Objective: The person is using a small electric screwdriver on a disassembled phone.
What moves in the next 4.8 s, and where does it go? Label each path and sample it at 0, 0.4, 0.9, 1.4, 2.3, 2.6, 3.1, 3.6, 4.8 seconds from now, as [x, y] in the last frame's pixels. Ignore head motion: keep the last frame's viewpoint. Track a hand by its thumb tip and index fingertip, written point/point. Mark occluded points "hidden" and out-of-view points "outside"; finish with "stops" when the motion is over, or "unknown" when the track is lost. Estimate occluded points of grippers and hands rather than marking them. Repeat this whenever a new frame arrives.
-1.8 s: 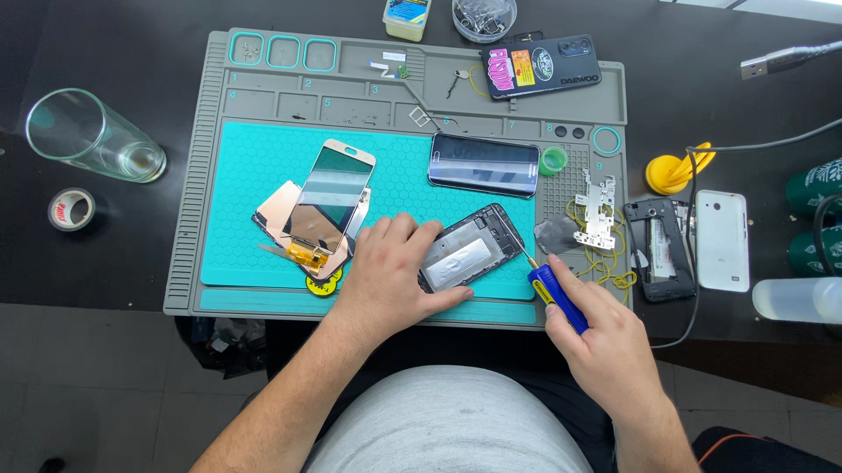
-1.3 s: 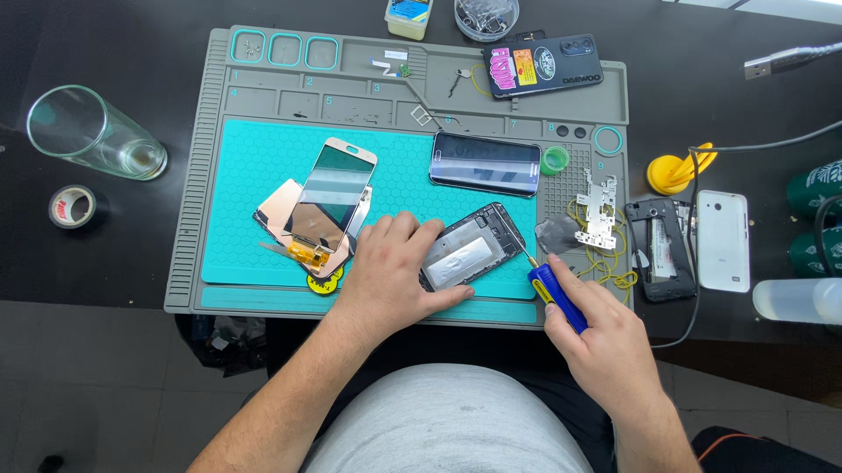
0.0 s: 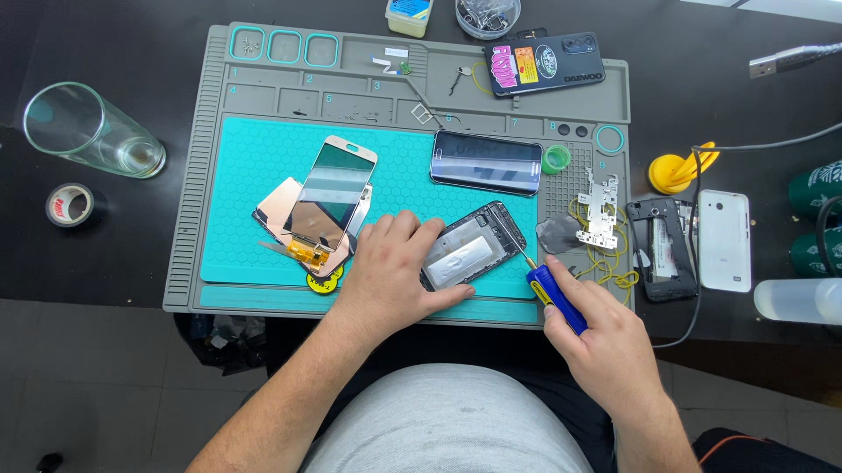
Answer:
blue and yellow electric screwdriver: [554, 297] [553, 297] [547, 300] [539, 304] [536, 306] [535, 306] [534, 307] [535, 305] [539, 319]
right hand: [550, 310]/[547, 256] [550, 311]/[547, 256] [544, 314]/[542, 261] [536, 318]/[533, 265] [532, 320]/[529, 266] [531, 320]/[528, 267] [529, 321]/[526, 268] [532, 320]/[528, 267] [538, 335]/[534, 281]

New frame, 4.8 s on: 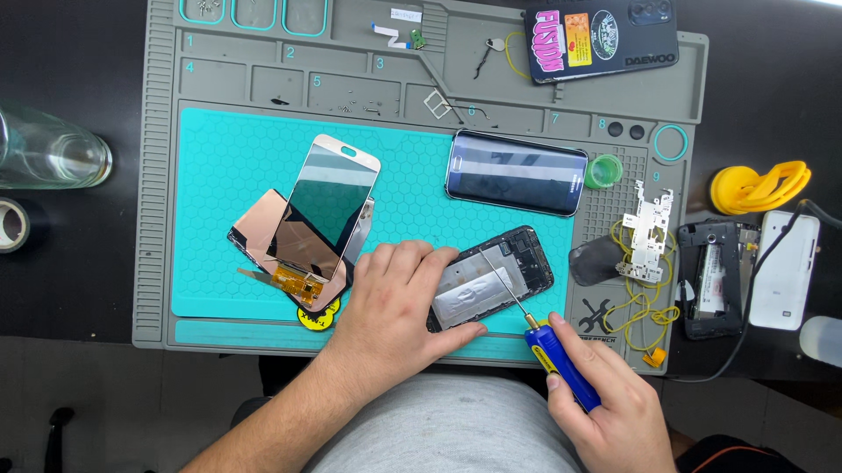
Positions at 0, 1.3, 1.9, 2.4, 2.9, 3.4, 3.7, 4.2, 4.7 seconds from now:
blue and yellow electric screwdriver: [556, 363] [549, 364] [550, 360] [544, 359] [547, 358] [550, 351] [556, 353] [582, 360] [582, 353]
black phone chassis with silver inner plate: [485, 279] [480, 281] [478, 280] [481, 275] [480, 283] [479, 278] [479, 279] [472, 304] [467, 301]
left hand: [480, 330]/[452, 255] [478, 333]/[450, 258] [478, 333]/[447, 256] [478, 330]/[451, 255] [481, 334]/[450, 259] [479, 327]/[449, 255] [479, 330]/[450, 255] [441, 327]/[459, 250] [487, 372]/[493, 322]
right hand: [554, 379]/[553, 318] [546, 381]/[546, 316] [544, 377]/[548, 313] [538, 375]/[538, 309] [545, 376]/[540, 311] [548, 369]/[543, 303] [553, 372]/[549, 305] [581, 384]/[573, 314] [577, 372]/[571, 307]

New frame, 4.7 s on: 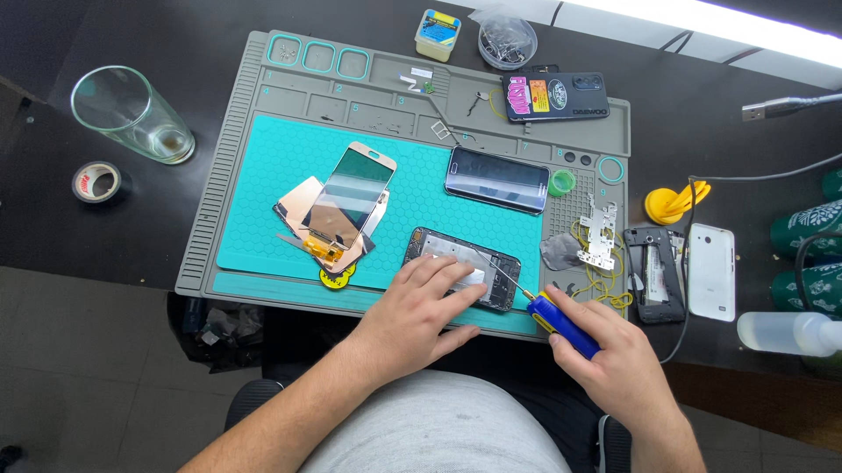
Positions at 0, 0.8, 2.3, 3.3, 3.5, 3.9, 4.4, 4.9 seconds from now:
blue and yellow electric screwdriver: [558, 323] [559, 318] [566, 336] stops
left hand: [477, 331]/[483, 288] [479, 330]/[484, 290] [503, 341]/[506, 266] [506, 339]/[507, 262] stops
right hand: [554, 338]/[548, 286] [557, 335]/[551, 284] [561, 350]/[557, 293] [561, 349]/[556, 293] [562, 349]/[558, 293] [577, 367]/[559, 293] [564, 349]/[559, 292] [564, 347]/[557, 291]

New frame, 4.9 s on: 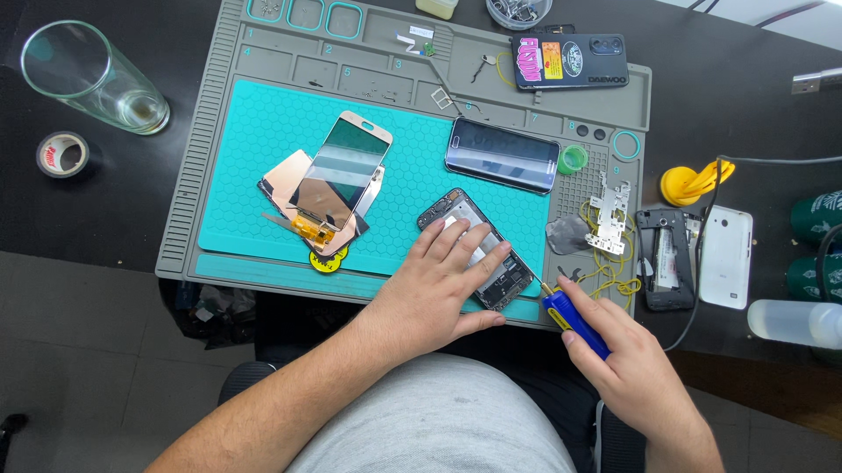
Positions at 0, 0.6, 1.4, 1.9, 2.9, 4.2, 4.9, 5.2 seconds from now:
blue and yellow electric screwdriver: [571, 322] [569, 322] [573, 325] [552, 335] [533, 340] stops
black phone chassis with silver inner plate: [476, 251] [475, 251] [479, 253] [488, 274] [486, 263] stops
left hand: [505, 321]/[509, 245] [504, 322]/[503, 242] [475, 301]/[483, 200] [477, 313]/[459, 250] [473, 327]/[453, 254] [473, 326]/[452, 253] [474, 327]/[452, 227] [474, 326]/[452, 227]
right hand: [566, 335]/[561, 276] [564, 336]/[561, 277] [567, 340]/[567, 279] [547, 350]/[547, 289] [529, 355]/[527, 294] [528, 355]/[524, 292] [523, 361]/[516, 296] [524, 359]/[518, 295]

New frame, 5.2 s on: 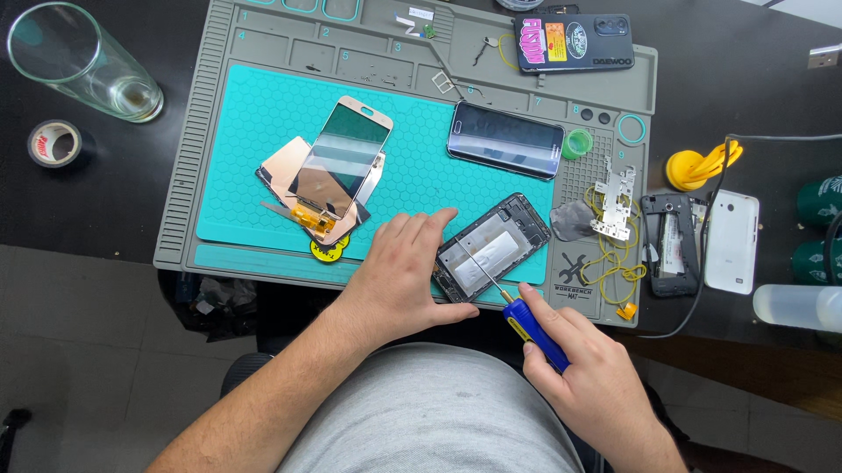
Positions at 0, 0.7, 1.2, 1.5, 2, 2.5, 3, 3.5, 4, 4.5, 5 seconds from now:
left hand: [478, 315]/[455, 214] [477, 314]/[455, 214] [477, 314]/[455, 214] [477, 314]/[455, 213] [476, 314]/[455, 211] [478, 313]/[454, 210] [477, 313]/[453, 208] [477, 312]/[453, 209] [478, 313]/[454, 209] [477, 313]/[454, 208] [462, 307]/[453, 209]

